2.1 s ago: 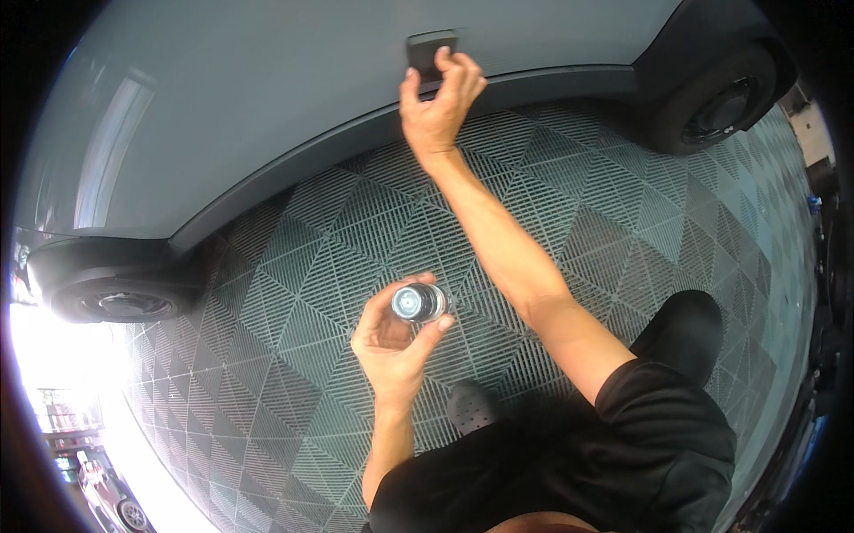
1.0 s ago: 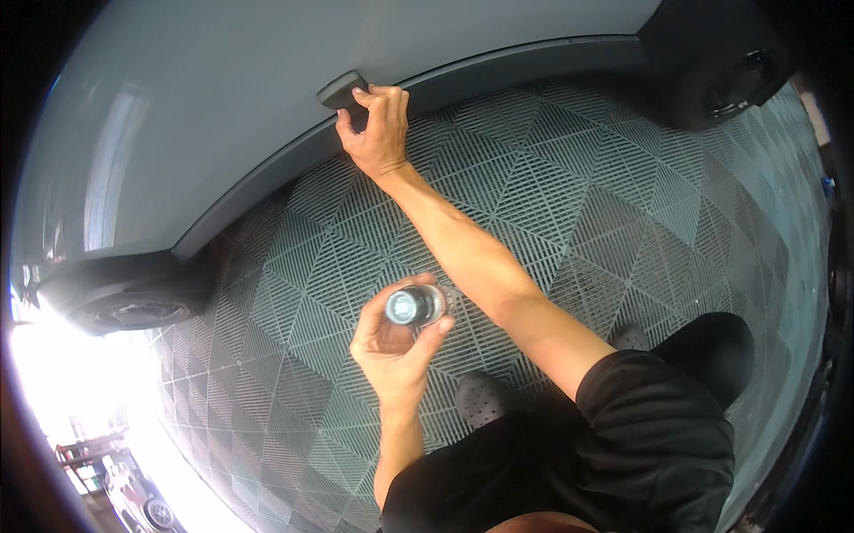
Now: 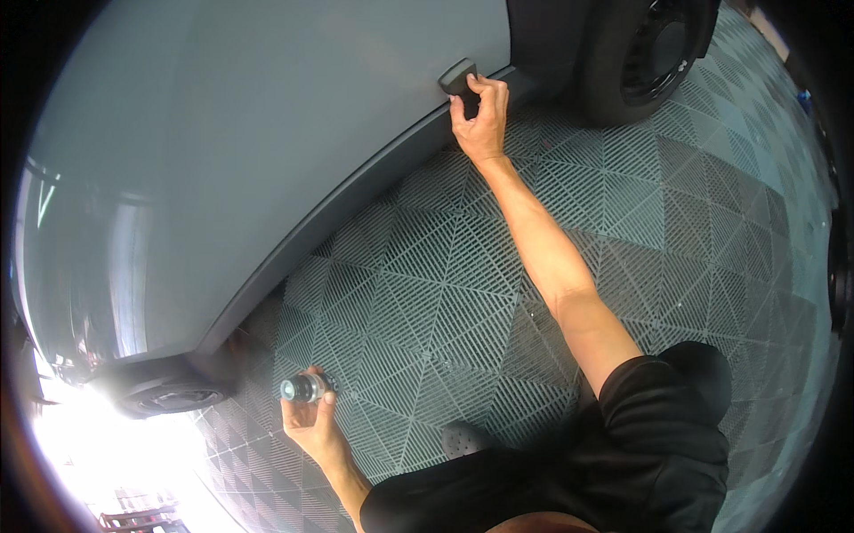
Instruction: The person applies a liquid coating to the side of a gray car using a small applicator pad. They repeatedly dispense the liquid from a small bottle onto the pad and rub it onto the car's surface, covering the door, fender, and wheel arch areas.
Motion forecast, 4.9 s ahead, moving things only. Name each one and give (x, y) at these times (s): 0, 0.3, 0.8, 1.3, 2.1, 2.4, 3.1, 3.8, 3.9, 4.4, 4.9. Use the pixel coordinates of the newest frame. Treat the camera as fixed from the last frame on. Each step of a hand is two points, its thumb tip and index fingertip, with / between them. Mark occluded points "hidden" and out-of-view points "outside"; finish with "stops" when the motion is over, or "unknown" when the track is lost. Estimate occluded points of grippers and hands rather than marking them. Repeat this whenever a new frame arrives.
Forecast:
dark gray applicator pad: (460, 83) (496, 59) (487, 34) outside hidden hidden (468, 26) (450, 61) (437, 19) hidden outside
small coating bottle: (306, 388) (299, 386) (292, 390) (289, 387) (292, 371) (318, 363) (333, 437) (332, 465) (334, 455) (328, 447) (326, 460)
left hand: (331, 389)/(306, 374) (327, 387)/(299, 371) (320, 394)/(285, 375) (322, 387)/(287, 372) (322, 373)/(288, 357) (351, 366)/(309, 348) (366, 444)/(305, 407) (365, 460)/(311, 434) (366, 452)/(313, 430) (357, 445)/(307, 425) (354, 464)/(299, 435)
right hand: (455, 97)/(469, 78) (488, 75)/(506, 57) (479, 54)/(495, 31) outside unknown

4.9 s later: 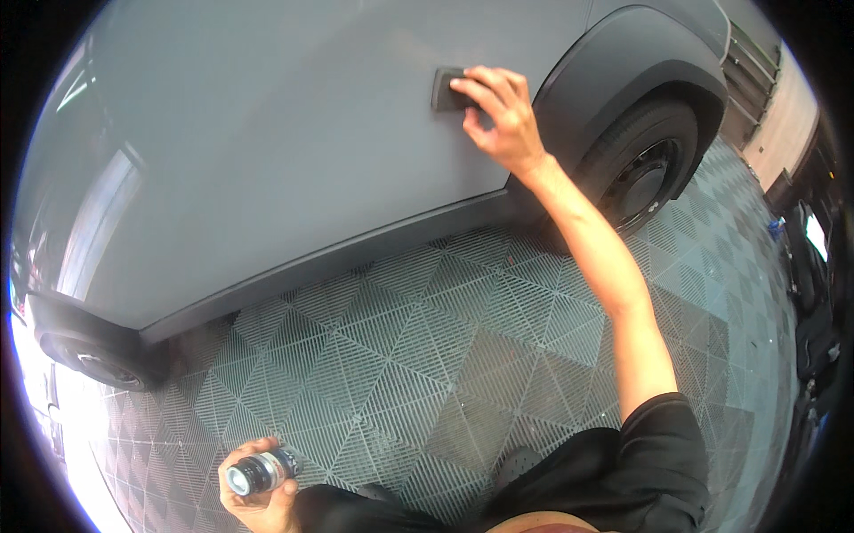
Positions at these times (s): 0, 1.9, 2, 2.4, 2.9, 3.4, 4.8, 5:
dark gray applicator pad: (454, 89) hidden outside (370, 182) (366, 228) (308, 55) (329, 221) (331, 233)
small coating bottle: (262, 470) (278, 423) (271, 442) (250, 491) (254, 503) (258, 428) (256, 486) (248, 488)
left hand: (290, 480)/(241, 441) (307, 439)/(269, 406) (302, 455)/(260, 423) (288, 499)/(232, 467) (293, 514)/(239, 476) (286, 444)/(249, 416) (288, 500)/(237, 464) (282, 506)/(228, 468)

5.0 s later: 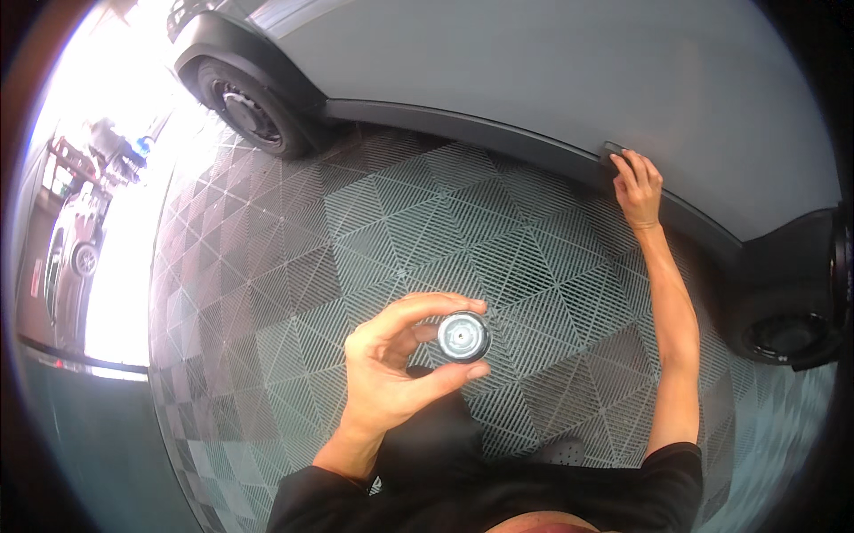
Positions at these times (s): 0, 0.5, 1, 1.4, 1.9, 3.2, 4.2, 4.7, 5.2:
dark gray applicator pad: (614, 153) (684, 247) (695, 236) (693, 232) (702, 229) (590, 164) (434, 115) (371, 108) (346, 108)
small coating bottle: (463, 336) (388, 276) (413, 271) (435, 273) (448, 276) (349, 275) (293, 306) stops
left hand: (486, 376)/(460, 300) (416, 296)/(396, 255) (430, 291)/(421, 258) (448, 292)/(442, 261) (462, 299)/(454, 269) (359, 287)/(348, 269) (301, 300)/(288, 300) stops
right hand: (625, 175)/(615, 153) (672, 250)/(697, 246) (679, 234)/(699, 231) (682, 237)/(700, 231) (695, 238)/(712, 226) (574, 175)/(600, 160) (421, 128)/(442, 114) (361, 121)/(379, 105) (340, 120)/(353, 102)

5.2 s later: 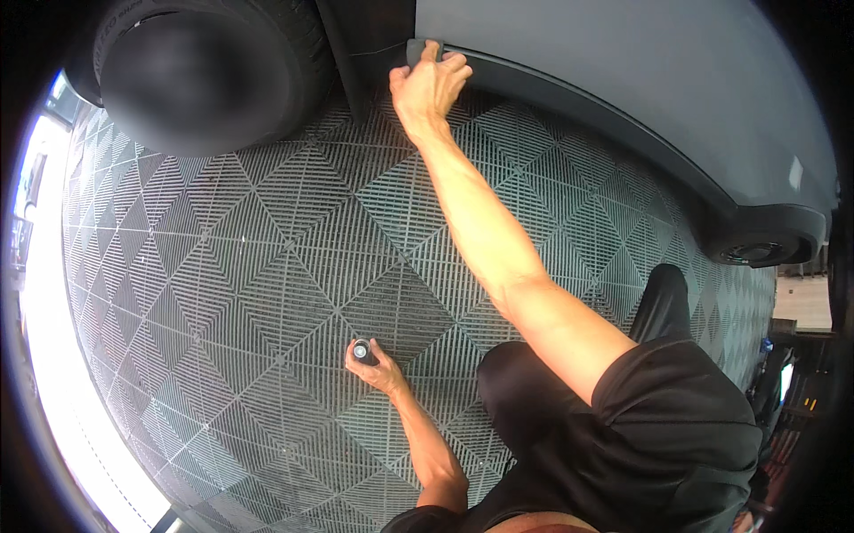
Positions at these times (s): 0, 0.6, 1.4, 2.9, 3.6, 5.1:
dark gray applicator pad: (423, 55) (442, 68) (406, 73) (396, 74) (449, 78) (507, 106)
small coating bottle: (364, 352) (360, 352) (358, 349) (359, 352) (357, 354) (341, 353)
left hand: (372, 340)/(352, 345) (368, 341)/(349, 347) (367, 339)/(347, 345) (366, 343)/(349, 347) (365, 344)/(348, 349) (353, 341)/(339, 348)
right hand: (409, 72)/(436, 48) (450, 87)/(429, 65) (417, 86)/(396, 72) (412, 72)/(396, 75) (453, 83)/(431, 76) (518, 104)/(499, 98)

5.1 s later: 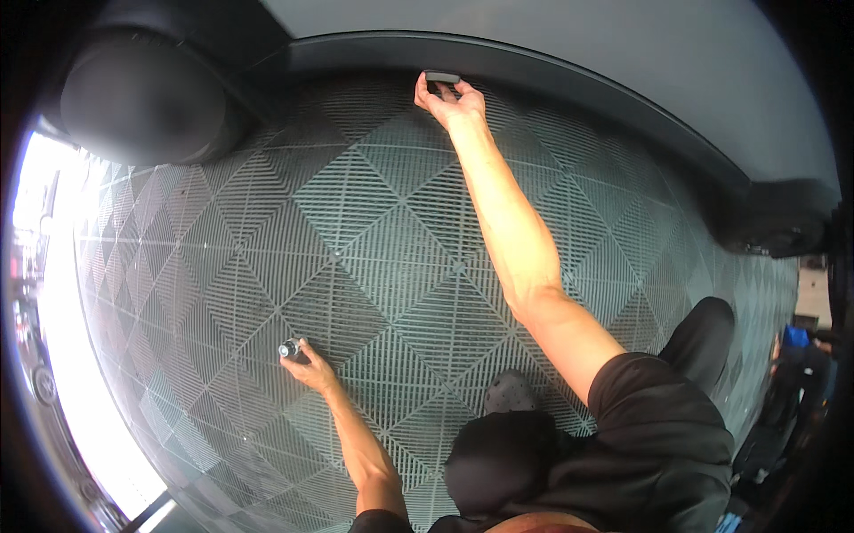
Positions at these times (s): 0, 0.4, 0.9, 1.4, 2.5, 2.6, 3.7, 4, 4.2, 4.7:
dark gray applicator pad: (442, 83) (582, 118) (686, 166) (700, 175) (734, 190) (736, 192) (718, 180) (729, 192) (736, 187) (734, 185)
small coating bottle: (291, 350) (277, 350) (357, 363) (375, 391) (394, 383) (395, 383) (444, 369) (440, 369) (458, 363) (459, 359)
left hand: (301, 340)/(291, 346) (288, 336)/(274, 345) (374, 355)/(354, 357) (395, 378)/(367, 382) (412, 366)/(383, 367) (411, 368)/(382, 369) (462, 363)/(434, 364) (458, 364)/(433, 363) (473, 359)/(455, 355) (474, 358)/(453, 351)
right hand: (452, 78)/(433, 76) (592, 118)/(575, 108) (694, 169)/(686, 160) (711, 181)/(707, 173) (737, 187)/(732, 200) (737, 187)/(737, 202) (709, 182)/(724, 178) (719, 191)/(734, 187) (726, 192)/(738, 184) (724, 183)/(739, 183)

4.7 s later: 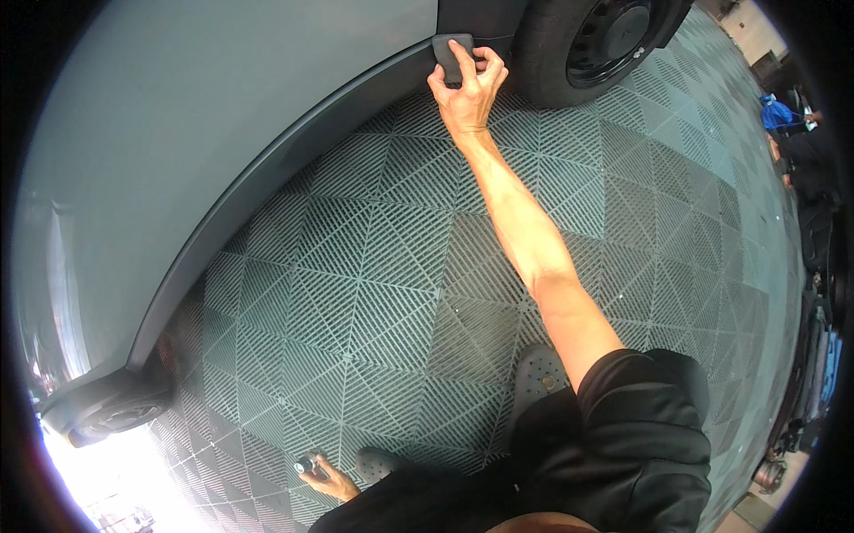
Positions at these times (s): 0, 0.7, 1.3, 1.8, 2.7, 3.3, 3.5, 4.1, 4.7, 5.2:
dark gray applicator pad: (452, 56) (445, 63) (471, 68) (473, 63) (461, 79) (438, 86) (461, 79) (481, 76) (468, 79) (405, 84)
small coating bottle: (307, 464) (309, 462) (308, 461) (310, 460) (315, 462) (316, 463) (318, 463) (319, 458) stops
left hand: (316, 459)/(305, 459) (319, 455)/(307, 455) (318, 457)/(306, 458) (321, 455)/(308, 455) (324, 457)/(310, 457) (326, 457)/(312, 455) (329, 457)/(317, 456) (332, 453)/(319, 451) stops
right hand: (440, 71)/(451, 45) (427, 73)/(457, 57) (451, 83)/(469, 57) (470, 82)/(474, 58) (440, 90)/(465, 77) (430, 89)/(449, 85) (461, 77)/(471, 74) (465, 81)/(488, 65) (455, 90)/(473, 67) (382, 99)/(403, 73)

